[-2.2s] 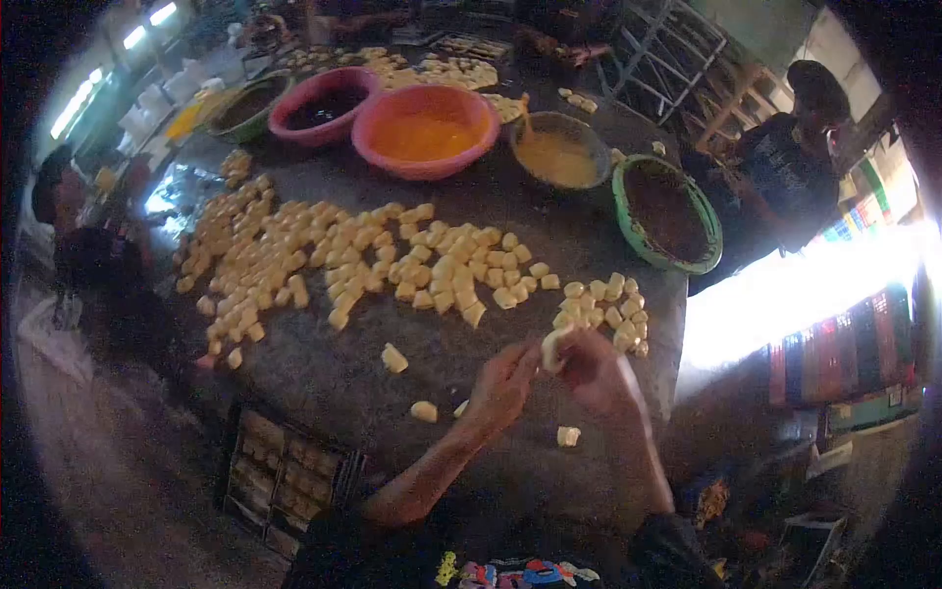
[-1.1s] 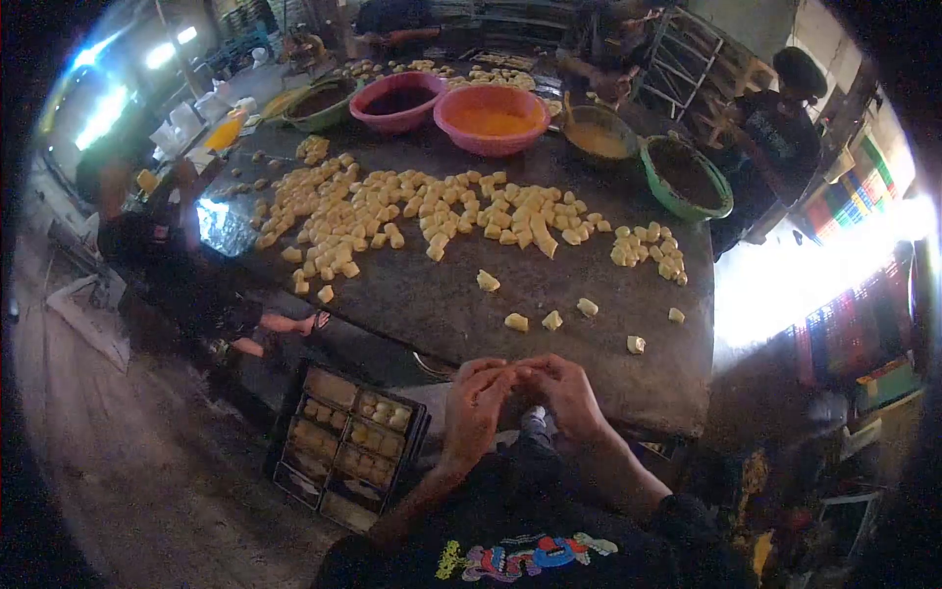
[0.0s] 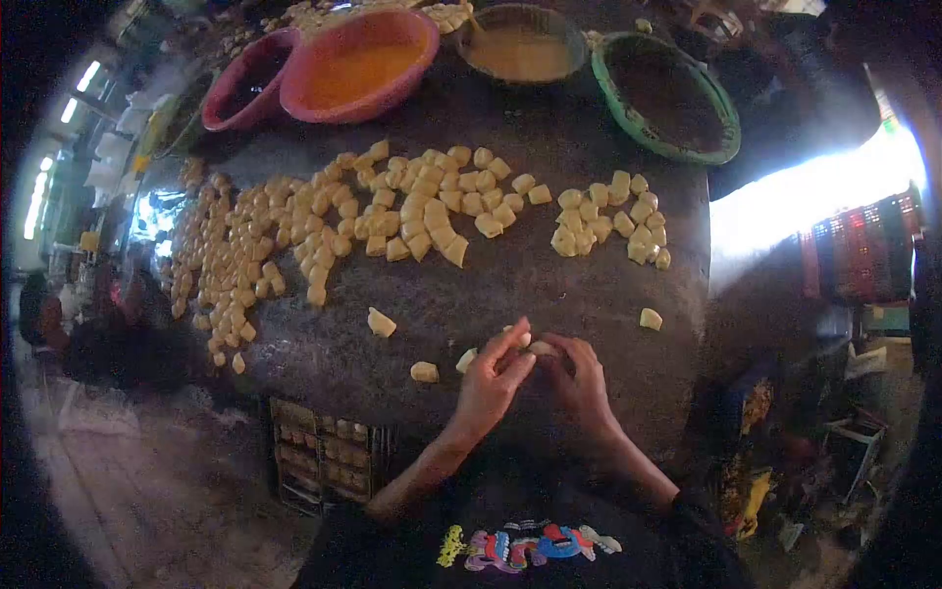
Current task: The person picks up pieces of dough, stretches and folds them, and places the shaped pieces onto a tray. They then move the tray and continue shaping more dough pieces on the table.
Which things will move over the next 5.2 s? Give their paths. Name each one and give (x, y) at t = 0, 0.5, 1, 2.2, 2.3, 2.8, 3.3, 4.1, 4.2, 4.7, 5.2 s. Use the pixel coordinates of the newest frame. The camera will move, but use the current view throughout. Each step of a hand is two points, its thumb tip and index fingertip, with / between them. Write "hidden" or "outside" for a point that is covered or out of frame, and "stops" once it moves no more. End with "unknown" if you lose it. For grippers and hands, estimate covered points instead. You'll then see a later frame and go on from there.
pale dough piece: (588, 369) (586, 370) (548, 395) (466, 375) (435, 404) (416, 482) (482, 437) (560, 354) stops
pale dough piece: (651, 318) (651, 318) (651, 318) (651, 318) (651, 318) (651, 318) (651, 318) (651, 318) (651, 318) (601, 320) (527, 323)
left hand: (529, 355)/(529, 329) (413, 440)/(419, 424) (546, 431)/(541, 392) (439, 384)/(470, 378) (425, 416)/(450, 408) (391, 504)/(392, 484) (474, 450)/(489, 447) (491, 382)/(497, 366) (456, 401)/(463, 387) (473, 499)/(473, 487) (538, 328)/(492, 262)
right hand: (547, 360)/(553, 333) (580, 383)/(593, 358) (524, 410)/(517, 398) (460, 403)/(460, 373) (440, 451)/(433, 422) (409, 491)/(404, 479) (486, 452)/(477, 436) (557, 370)/(578, 335) (597, 353)/(626, 324) (483, 448)/(466, 430) (529, 304)/(510, 296)

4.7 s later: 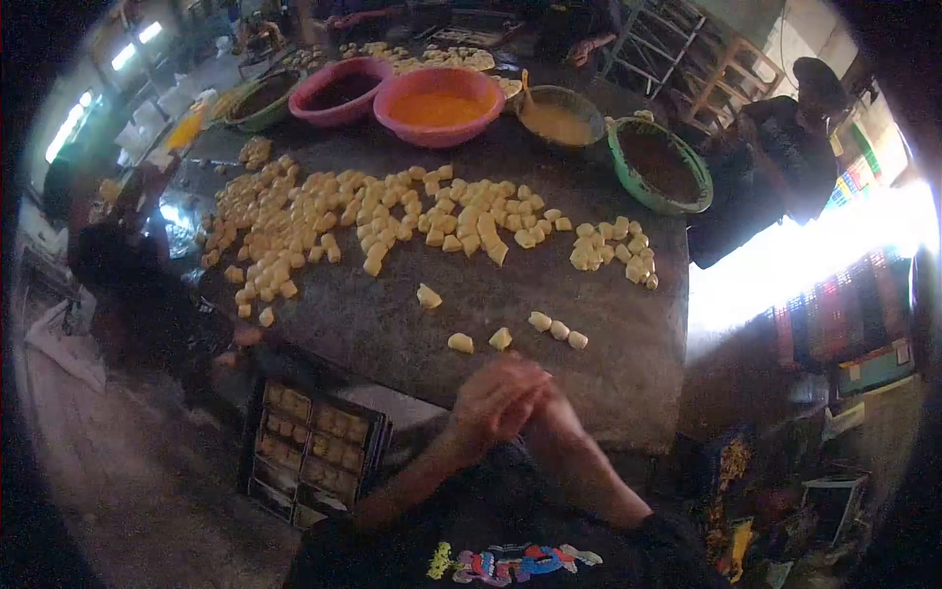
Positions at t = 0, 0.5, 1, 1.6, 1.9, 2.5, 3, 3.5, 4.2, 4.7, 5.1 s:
pale dough piece: (608, 313) (560, 300) (544, 131) (468, 356) (461, 377) (500, 378) (556, 315) (547, 310) stops
pale dough piece: (500, 339) (500, 339) (500, 339) (500, 339) (500, 339) (500, 339) (500, 339) (500, 339) (528, 245) (545, 179) (543, 131)
left hand: (536, 391)/(539, 372) (584, 261)/(556, 220) (505, 276)/(506, 270) (458, 356)/(465, 363) (452, 400)/(453, 394) (504, 379)/(514, 379) (568, 291)/(563, 288) (493, 315)/(494, 311) (505, 370)/(504, 346) (559, 260)/(538, 229) (516, 268)/(516, 264)
right hand: (531, 372)/(513, 365) (571, 260)/(558, 257) (529, 121)/(546, 123) (470, 380)/(467, 356) (461, 380)/(456, 373) (508, 374)/(499, 352) (563, 294)/(553, 303) (555, 310)/(555, 292) (485, 385)/(478, 387) (553, 177)/(550, 177) (528, 133)/(546, 129)

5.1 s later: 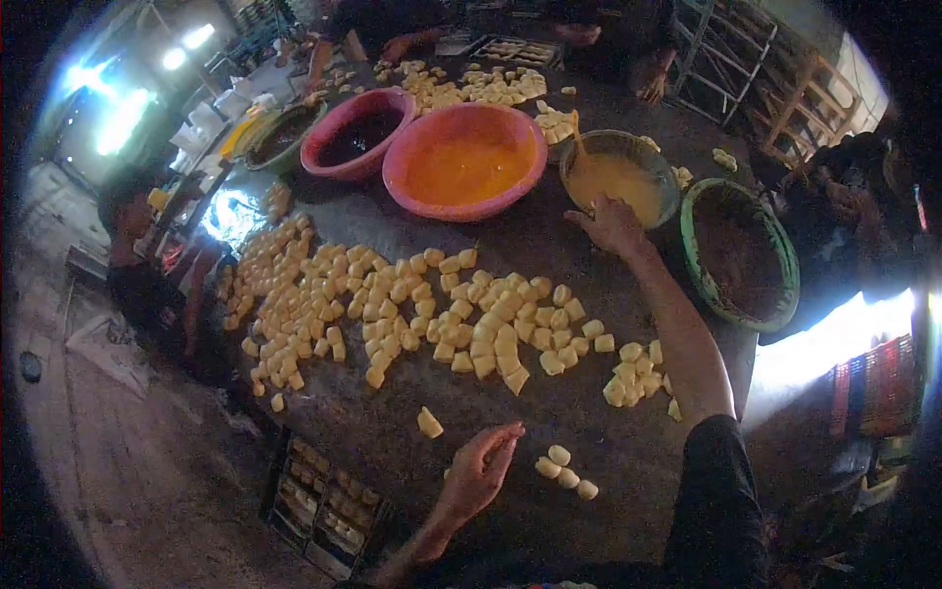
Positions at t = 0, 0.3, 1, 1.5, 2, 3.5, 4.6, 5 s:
pale dough piece: (595, 208) (552, 330) (419, 521) (431, 543) (553, 502) (577, 467) stops
pale dough piece: (447, 474) (447, 474) (447, 474) (447, 474) (447, 474) hidden (610, 210) (482, 481)
left hand: (512, 443)/(518, 429) (472, 422)/(494, 410) (392, 561)/(407, 550) (418, 541)/(438, 544) (539, 519)/(547, 521) (404, 548)/(397, 530) (505, 452)/(512, 435) (454, 482)/(481, 479)
right hand: (572, 216)/(599, 204) (559, 312)/(552, 320) (405, 548)/(417, 523) (418, 581)/(412, 564) (559, 499)/(560, 489) (426, 518)/(423, 510) (607, 212)/(609, 199) (470, 504)/(474, 484)

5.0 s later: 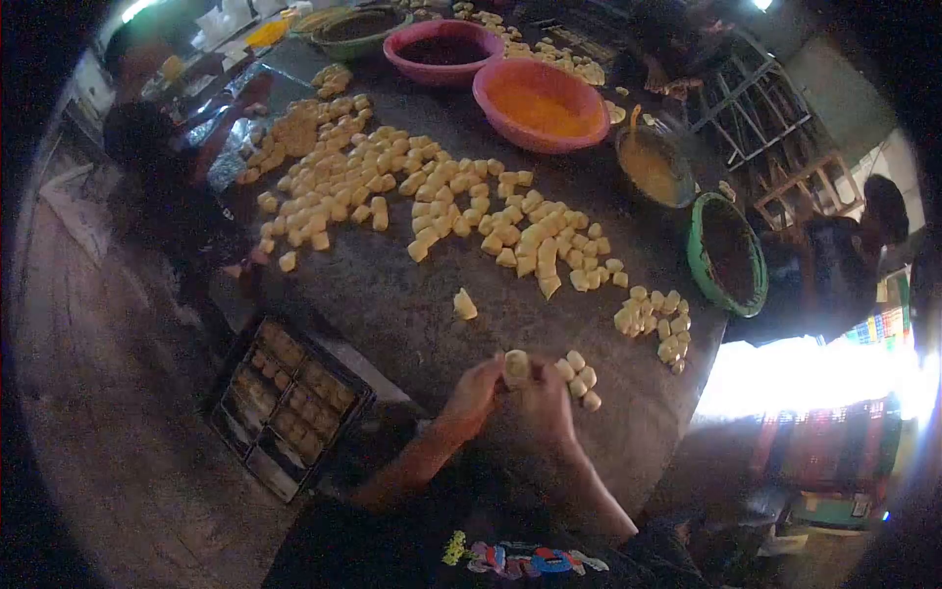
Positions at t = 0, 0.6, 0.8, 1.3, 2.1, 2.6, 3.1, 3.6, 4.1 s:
pale dough piece: (578, 387) (578, 387) (578, 387) (578, 387) (578, 387) (524, 402) (368, 441) (284, 453) hidden
pale dough piece: (592, 401) (592, 401) (592, 401) (592, 401) (592, 401) (540, 416) (389, 449) (303, 458) hidden
pale dough piece: (575, 361) (575, 361) (575, 361) (575, 361) (575, 361) (520, 372) (363, 421) (279, 439) hidden
pale dough piece: (515, 367) (441, 433) (420, 434) (498, 461) (603, 391) (472, 429) (369, 447) (303, 453) hidden
pale dough piece: (565, 370) (565, 370) (565, 370) (565, 370) (565, 370) (513, 385) (276, 449) (276, 445) hidden
left hand: (500, 357)/(519, 361) (421, 466)/(424, 444) (409, 452)/(427, 448) (496, 476)/(502, 473) (501, 427)/(501, 417) (386, 468)/(398, 459) (269, 518)/(275, 512) (268, 509)/(276, 504) (260, 509)/(269, 505)
right hand: (516, 379)/(518, 362) (443, 447)/(440, 433) (419, 478)/(422, 454) (500, 456)/(503, 443) (605, 398)/(620, 376) (514, 378)/(509, 376) (271, 459)/(275, 442) (301, 472)/(291, 463) (281, 452)/(277, 444)

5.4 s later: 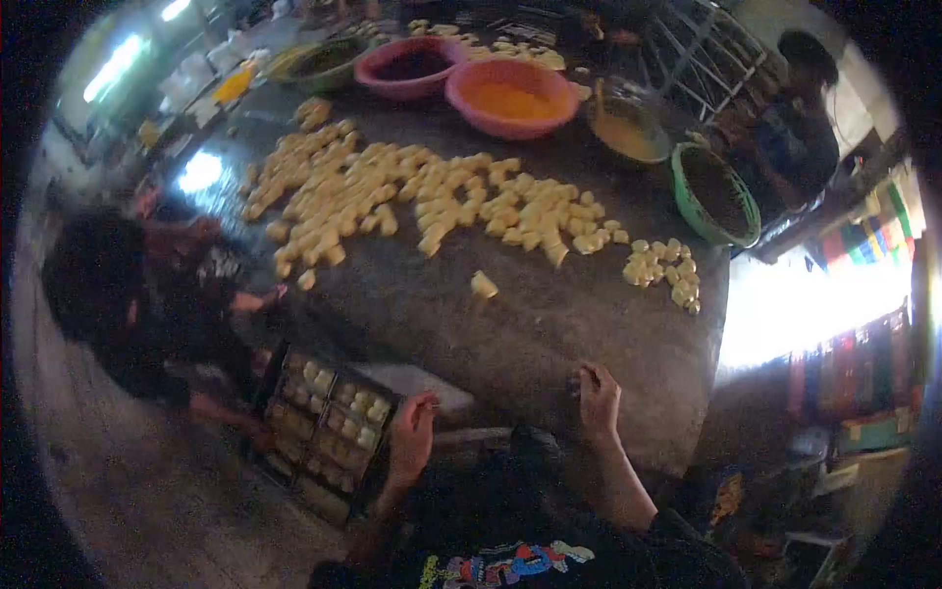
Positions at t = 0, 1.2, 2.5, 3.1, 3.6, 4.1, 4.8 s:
pale dough piece: hidden (665, 437) (693, 233) (550, 402) (550, 383) (584, 362) (585, 351)
pale dough piece: hidden (528, 295) (523, 299) (523, 299) (523, 299) (523, 299) (503, 302)
left hand: (427, 405)/(432, 398) (538, 333)/(541, 304) (631, 286)/(632, 284) (556, 407)/(552, 393) (537, 382)/(550, 393) (605, 347)/(601, 355) (517, 329)/(508, 300)
right hand: (584, 372)/(581, 365) (682, 437)/(682, 430) (714, 213)/(694, 223) (562, 407)/(565, 384) (568, 417)/(566, 397) (599, 349)/(594, 342) (506, 315)/(510, 298)

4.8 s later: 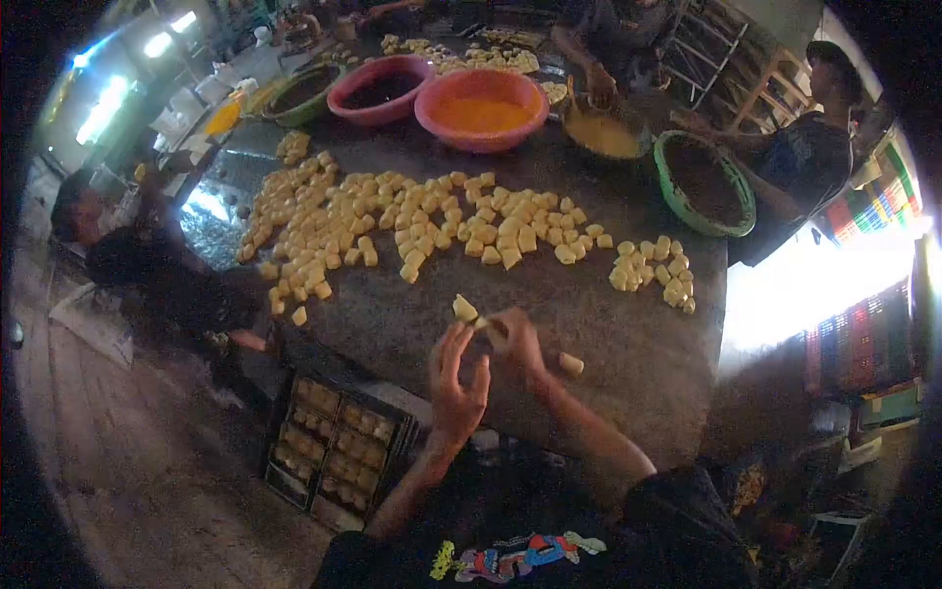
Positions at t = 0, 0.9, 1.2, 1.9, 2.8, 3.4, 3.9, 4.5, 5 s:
pale dough piece: (464, 308) (464, 308) (464, 308) (464, 308) (464, 308) (464, 308) (454, 331) (678, 232) (677, 186)
pale dough piece: (483, 324) (691, 186) (591, 293) (530, 399) (594, 363) (591, 374) stops
left hand: (484, 358)/(472, 329) (632, 281)/(623, 269) (574, 278)/(596, 284) (528, 414)/(524, 401) (605, 350)/(598, 354) (464, 392)/(474, 386) (424, 393)/(417, 379) (677, 286)/(654, 252) (599, 262)/(604, 255)
right hand: (485, 337)/(489, 319) (683, 173)/(691, 182) (619, 268)/(594, 280) (544, 411)/(539, 400) (606, 347)/(598, 356) (573, 381)/(597, 346) (445, 341)/(448, 323) (693, 225)/(680, 225) (680, 182)/(674, 183)

